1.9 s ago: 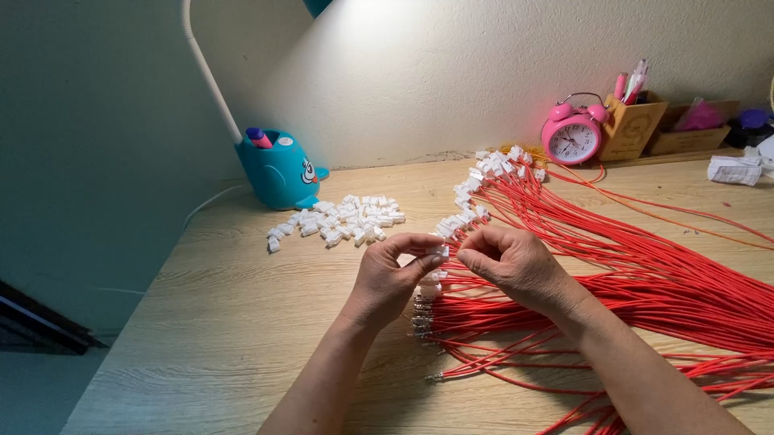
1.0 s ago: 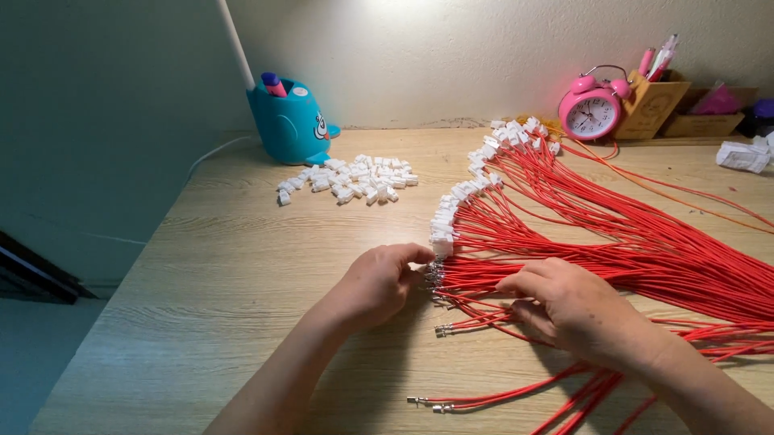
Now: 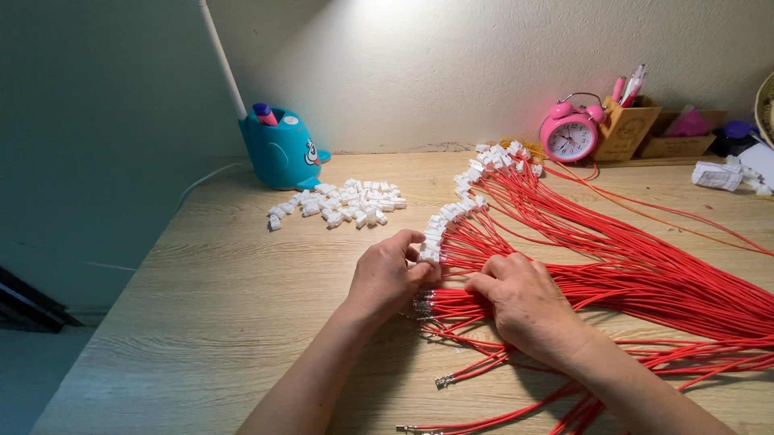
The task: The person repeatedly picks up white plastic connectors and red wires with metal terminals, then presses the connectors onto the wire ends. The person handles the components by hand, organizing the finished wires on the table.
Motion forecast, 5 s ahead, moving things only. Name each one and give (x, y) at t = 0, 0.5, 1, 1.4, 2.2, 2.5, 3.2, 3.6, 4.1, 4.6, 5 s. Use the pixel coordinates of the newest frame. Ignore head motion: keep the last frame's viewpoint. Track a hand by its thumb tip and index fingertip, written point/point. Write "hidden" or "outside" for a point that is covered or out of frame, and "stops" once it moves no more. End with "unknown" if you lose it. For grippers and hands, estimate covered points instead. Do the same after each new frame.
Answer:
bundle of red wires with metal terminals: (462, 303) (474, 339) (466, 335) (468, 334) (482, 339) (480, 339) (472, 296) (482, 282) (500, 240) (507, 238) (512, 242)
left hand: (432, 266)/(422, 241) (427, 256)/(418, 230) (419, 266)/(425, 247) (425, 290)/(440, 287) (469, 391)/(473, 380) (486, 380)/(472, 384) (469, 389)/(465, 385) (479, 308)/(478, 307) (509, 364)/(504, 356) (458, 334)/(459, 321) (591, 358)/(536, 309)
right hand: (482, 295)/(466, 289) (501, 347)/(475, 318) (485, 344)/(482, 325) (486, 332)/(489, 325) (497, 349)/(485, 319) (495, 345)/(495, 327) (480, 318)/(481, 315) (487, 305)/(490, 307) (497, 261)/(500, 269) (503, 265)/(498, 266) (506, 270)/(501, 272)

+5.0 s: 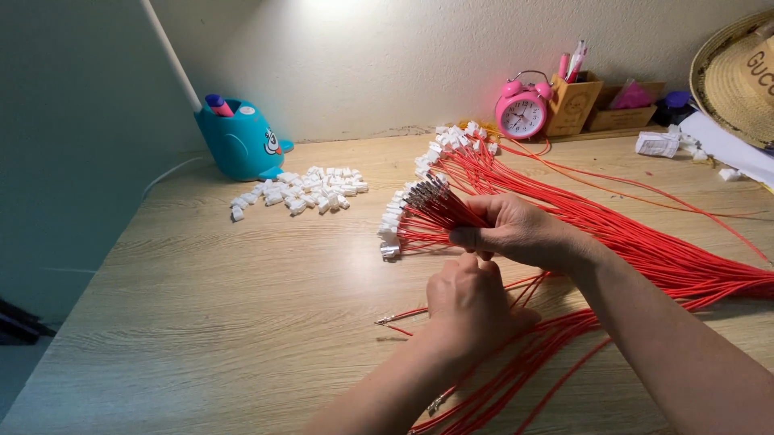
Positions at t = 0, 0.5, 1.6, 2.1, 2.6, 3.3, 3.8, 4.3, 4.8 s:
bundle of red wires with metal terminals: (452, 210) (452, 221) (427, 236) (419, 239) (426, 258) (423, 282) (426, 292) (423, 224) (416, 238)
left hand: (534, 314)/(488, 275) (474, 283)/(470, 271) (466, 279)/(465, 284) (434, 302)/(417, 299) (408, 270)/(401, 273) (396, 331)/(403, 324) (396, 323)/(396, 324) (393, 254)/(362, 220) (336, 181)/(354, 167)
right hand: (450, 238)/(447, 241) (448, 252)/(446, 249) (437, 266)/(446, 276) (425, 265)/(426, 278) (442, 298)/(429, 284) (451, 309)/(445, 300) (459, 313)/(451, 305) (440, 256)/(444, 253) (420, 258)/(429, 260)

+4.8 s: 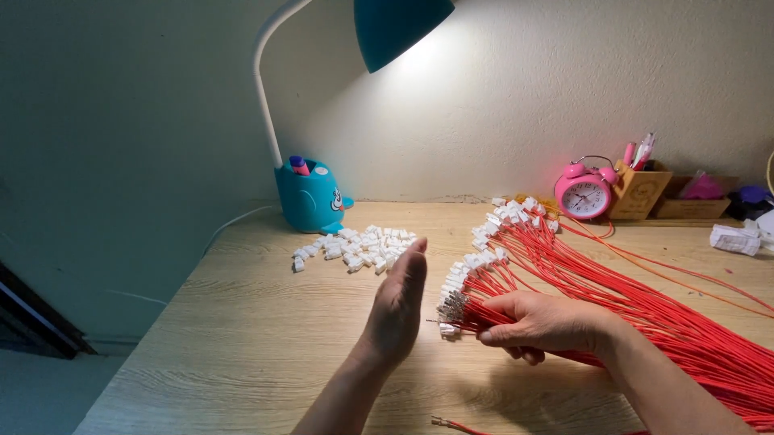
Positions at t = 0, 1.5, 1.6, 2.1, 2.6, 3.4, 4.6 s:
bundle of red wires with metal terminals: (479, 315) (479, 310) (479, 311) (481, 301) (489, 300) (492, 290) (498, 292)
handful of white plastic connectors: (382, 248) (397, 244) (398, 246) (399, 262) (398, 291) stops
white plastic connector: hidden hidden hidden hidden hidden (429, 289) (452, 313)
left hand: (417, 257)/(423, 238) (412, 259)/(406, 237) (421, 246)/(410, 224) (433, 260)/(430, 256) (402, 315)/(394, 304) (433, 295)/(426, 289) (453, 301)/(452, 306)
right hand: (482, 338)/(492, 341) (460, 326)/(457, 332) (458, 331)/(454, 333) (462, 318)/(449, 317) (471, 318)/(481, 326) (478, 306)/(489, 316) (476, 312)/(477, 314)

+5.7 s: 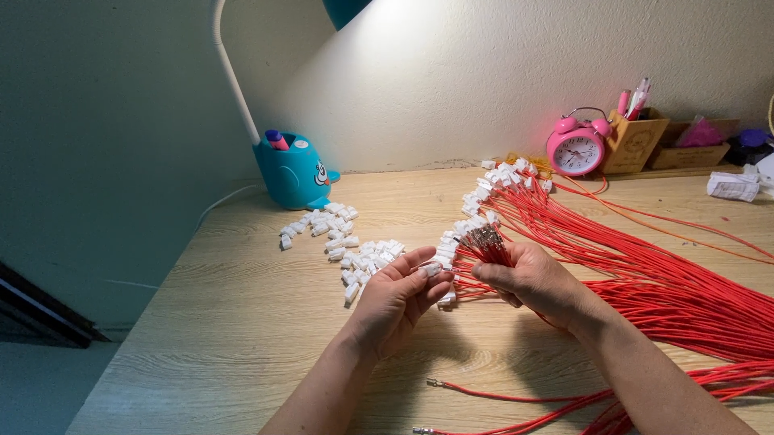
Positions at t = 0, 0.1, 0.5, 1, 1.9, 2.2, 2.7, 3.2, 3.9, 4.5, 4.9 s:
bundle of red wires with metal terminals: (493, 251) (493, 251) (494, 251) (497, 248) (489, 258) (489, 257) (487, 256) (483, 273) (488, 253) (493, 247) (485, 256)
white plastic connector: (431, 269) (432, 268) (431, 273) (440, 271) (442, 277) (446, 276) (451, 273) (438, 321) stops
left hand: (430, 272)/(435, 251) (429, 271)/(432, 254) (441, 281)/(440, 261) (448, 282)/(439, 260) (439, 280)/(439, 264) (447, 280)/(446, 264) (452, 277)/(448, 263) (456, 264)/(456, 253) (402, 244)/(406, 247) (446, 264)/(448, 275) (412, 252)/(415, 260)
right hand: (473, 271)/(496, 277) (473, 270)/(496, 277) (472, 271)/(500, 279) (478, 274)/(490, 274) (473, 284)/(483, 288) (470, 281)/(486, 287) (466, 275)/(480, 281) (458, 295)/(478, 300) (472, 274)/(485, 280) (474, 258)/(484, 271) (468, 279)/(479, 282)

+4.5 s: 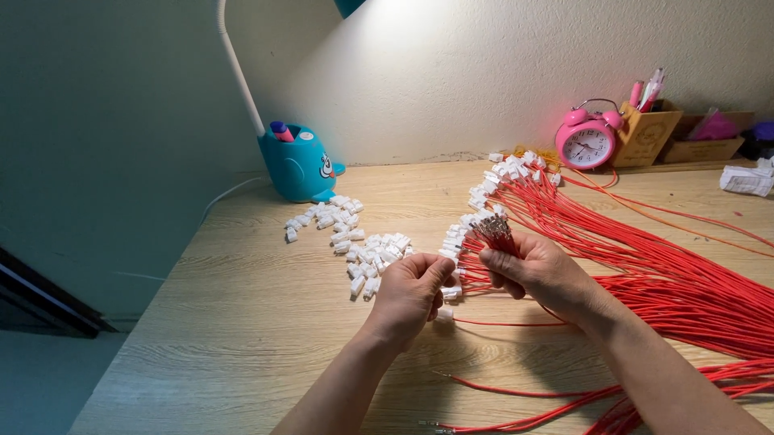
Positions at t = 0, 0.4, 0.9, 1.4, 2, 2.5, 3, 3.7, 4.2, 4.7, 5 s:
white plastic connector: hidden hidden hidden hidden (439, 251) (440, 256) (451, 261) (455, 263) (461, 265) (444, 312) (444, 312)
left hand: (452, 259)/(454, 269) (418, 246)/(420, 254) (407, 249)/(409, 252) (412, 259)/(415, 255) (431, 252)/(432, 246) (431, 255)/(436, 246) (444, 259)/(447, 251) (451, 260)/(451, 253) (460, 265)/(458, 256) (396, 242)/(401, 230) (395, 271)/(393, 254)
right hand: (481, 253)/(491, 266) (474, 273)/(485, 276) (474, 265)/(483, 274) (475, 263)/(484, 272) (478, 261)/(490, 268) (477, 261)/(491, 271) (473, 271)/(490, 278) (474, 269)/(486, 277) (472, 270)/(482, 277) (474, 267)/(484, 274) (474, 263)/(485, 267)

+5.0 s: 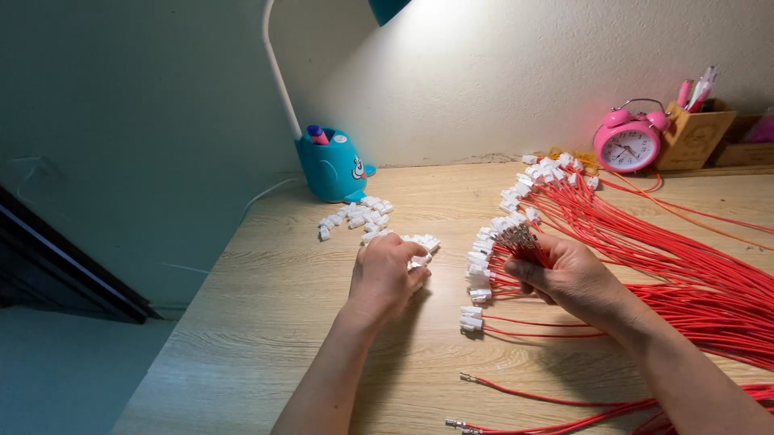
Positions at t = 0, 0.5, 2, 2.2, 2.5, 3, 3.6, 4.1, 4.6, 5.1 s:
white plastic connector: hidden hidden (477, 250) (478, 250) (477, 252) (483, 254) (477, 258) (471, 308) stops
left hand: (424, 271)/(422, 255) (434, 246)/(431, 242) (470, 246)/(464, 245) (471, 248)/(463, 243) (475, 252)/(469, 240) (478, 257)/(476, 246) (479, 258)/(475, 242) (494, 249)/(498, 241) (486, 250)/(490, 247) (485, 251)/(484, 252)
right hand: (504, 266)/(516, 271) (510, 272)/(515, 272) (506, 270)/(516, 276) (505, 270)/(515, 276) (507, 268)/(515, 273) (513, 271)/(513, 273) (496, 250)/(507, 260) (500, 282)/(519, 290) (511, 259)/(520, 264) (507, 263)/(518, 273)

